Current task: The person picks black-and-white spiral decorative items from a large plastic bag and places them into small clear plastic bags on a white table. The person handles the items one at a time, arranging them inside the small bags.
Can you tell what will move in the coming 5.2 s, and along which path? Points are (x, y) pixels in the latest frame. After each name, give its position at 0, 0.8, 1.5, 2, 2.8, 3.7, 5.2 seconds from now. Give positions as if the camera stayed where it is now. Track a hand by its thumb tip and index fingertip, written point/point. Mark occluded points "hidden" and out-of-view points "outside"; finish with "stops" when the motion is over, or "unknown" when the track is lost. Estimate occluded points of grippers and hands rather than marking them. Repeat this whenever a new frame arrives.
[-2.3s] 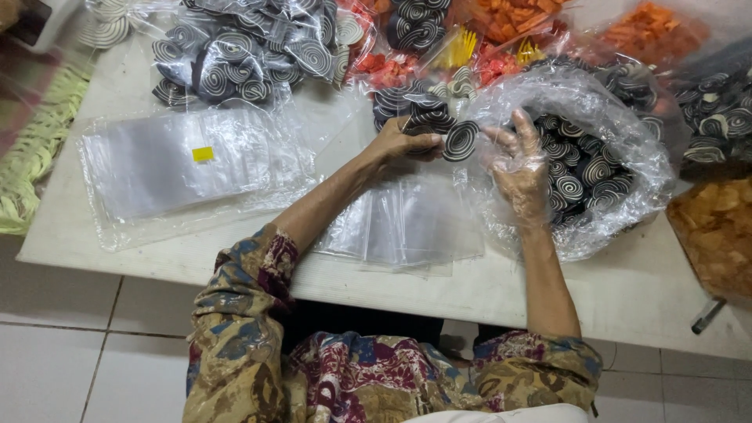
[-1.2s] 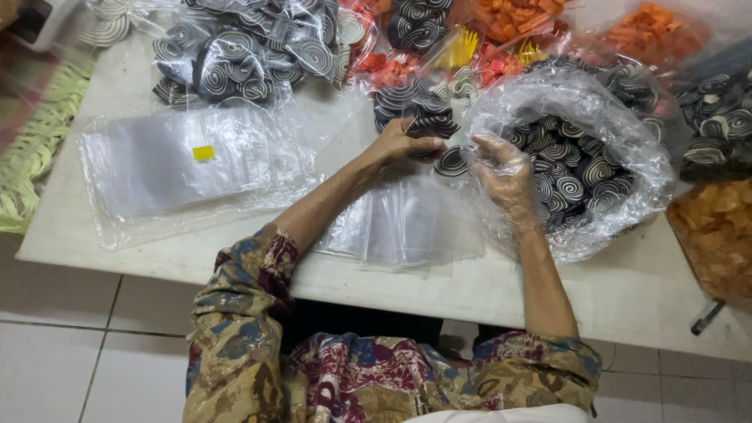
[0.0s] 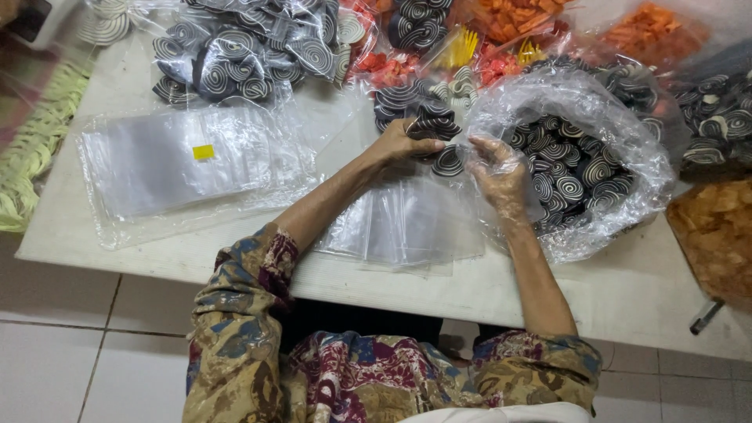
right hand: (463, 165)/(472, 137) (465, 167)/(472, 142) (476, 163)/(488, 131) (521, 150)/(521, 140) (529, 153)/(523, 142) (521, 157)/(520, 138) (521, 140)/(523, 135)

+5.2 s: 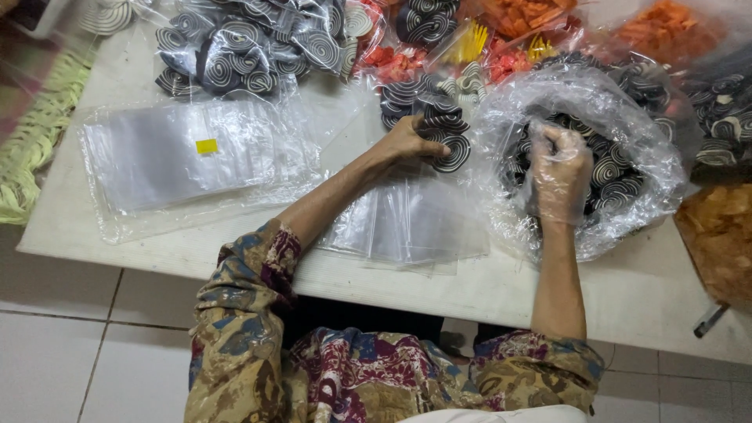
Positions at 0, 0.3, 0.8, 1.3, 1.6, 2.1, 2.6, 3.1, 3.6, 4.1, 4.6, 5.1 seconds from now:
black-and-white spiral piece: hidden (531, 153) (512, 145) (525, 143) (534, 139) (500, 142) (488, 146) (480, 145) (471, 136) (473, 139) (473, 134) (472, 151)
right hand: (529, 137)/(531, 133) (539, 149)/(543, 137) (518, 145)/(524, 137) (536, 142)/(551, 133) (536, 146)/(558, 138) (510, 144)/(526, 144) (505, 150)/(515, 136) (511, 142)/(518, 123) (488, 176)/(525, 110) (489, 163)/(514, 114) (514, 169)/(513, 113) (490, 166)/(519, 113)

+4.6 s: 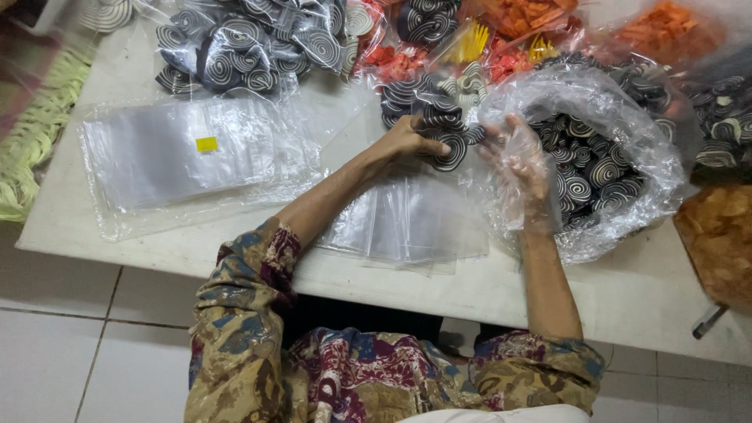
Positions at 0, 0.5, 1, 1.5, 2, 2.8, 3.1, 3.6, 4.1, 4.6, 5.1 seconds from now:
black-and-white spiral piece: (475, 134) (474, 150) (475, 138) (474, 150) (477, 136) stops
left hand: (453, 151)/(449, 134) (450, 150)/(448, 132) (451, 153)/(449, 134) (451, 155)/(448, 138) (451, 148)/(445, 132) (448, 138)/(439, 124) stops
right hand: (516, 169)/(516, 113) (492, 166)/(521, 113) (518, 168)/(523, 108) (492, 177)/(492, 129) (493, 153)/(499, 124) (539, 158)/(537, 158) (537, 170)/(537, 152) (527, 168)/(522, 150) (536, 159)/(529, 144) (527, 169)/(527, 157) (540, 170)/(532, 151)

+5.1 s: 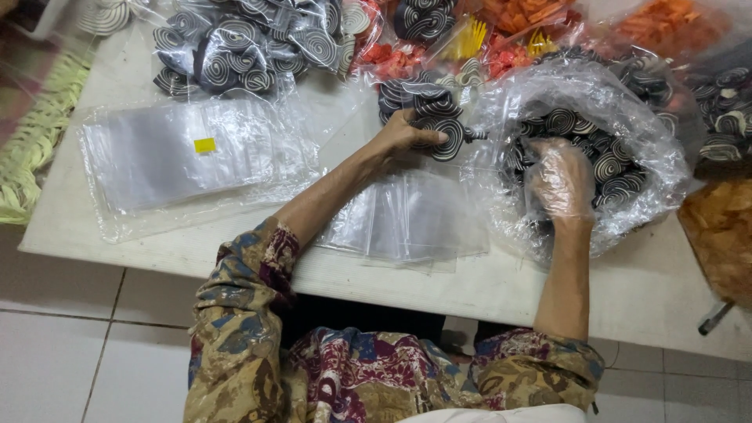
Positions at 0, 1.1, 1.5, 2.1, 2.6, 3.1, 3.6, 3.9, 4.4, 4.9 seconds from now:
black-and-white spiral piece: (475, 134) (475, 134) (475, 135) (474, 137) (475, 140) (470, 157) (468, 160) (474, 155) stops
black-and-white spiral piece: hidden hidden (531, 152) (525, 147) (512, 140) (490, 154) (488, 146) (480, 134) (475, 126) (475, 126)
right hand: (542, 167)/(533, 149) (543, 152)/(535, 137) (559, 146)/(546, 137) (535, 153)/(533, 134) (524, 130)/(536, 131) (497, 162)/(506, 157) (506, 145)/(512, 144) (506, 143)/(505, 137) (492, 154)/(496, 140) (505, 145)/(503, 137)

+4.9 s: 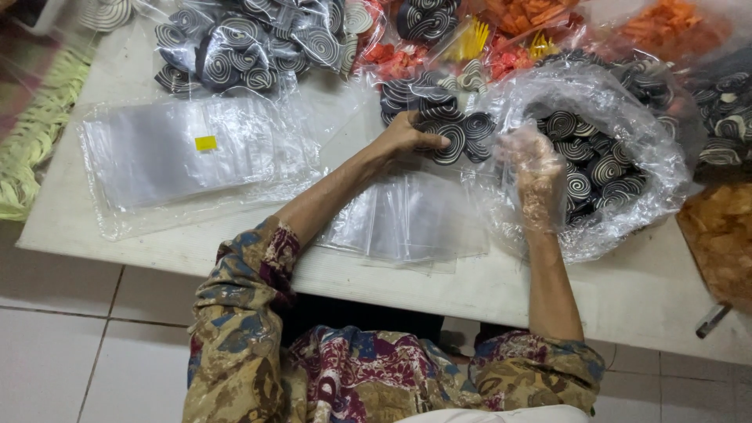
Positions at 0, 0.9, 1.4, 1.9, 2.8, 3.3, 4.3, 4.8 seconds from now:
right hand: (508, 145)/(505, 136) (492, 156)/(500, 140) (495, 152)/(496, 141) (536, 147)/(534, 158) (521, 167)/(522, 147) (516, 164)/(515, 155) (512, 164)/(508, 153) (517, 164)/(508, 146)

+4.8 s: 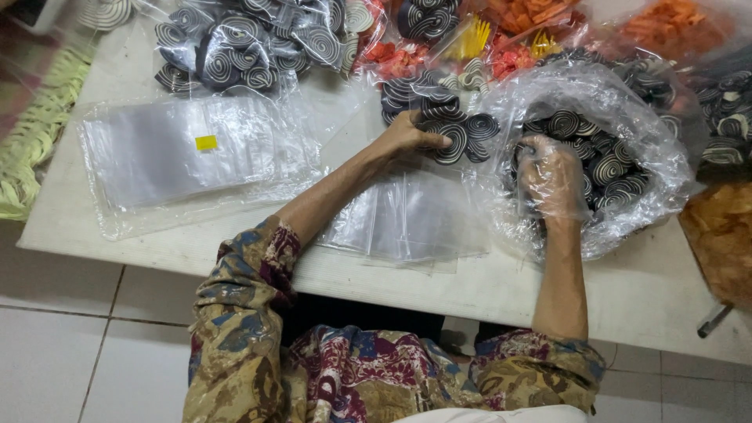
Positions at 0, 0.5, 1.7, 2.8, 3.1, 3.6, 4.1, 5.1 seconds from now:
black-and-white spiral piece: hidden hidden hidden hidden hidden (536, 142) (514, 143) (496, 143)
right hand: (518, 163)/(508, 146) (528, 155)/(523, 144) (534, 158)/(521, 142) (533, 165)/(518, 144) (536, 162)/(524, 143) (541, 146)/(545, 118) (522, 146)/(527, 127) (524, 143)/(519, 125)

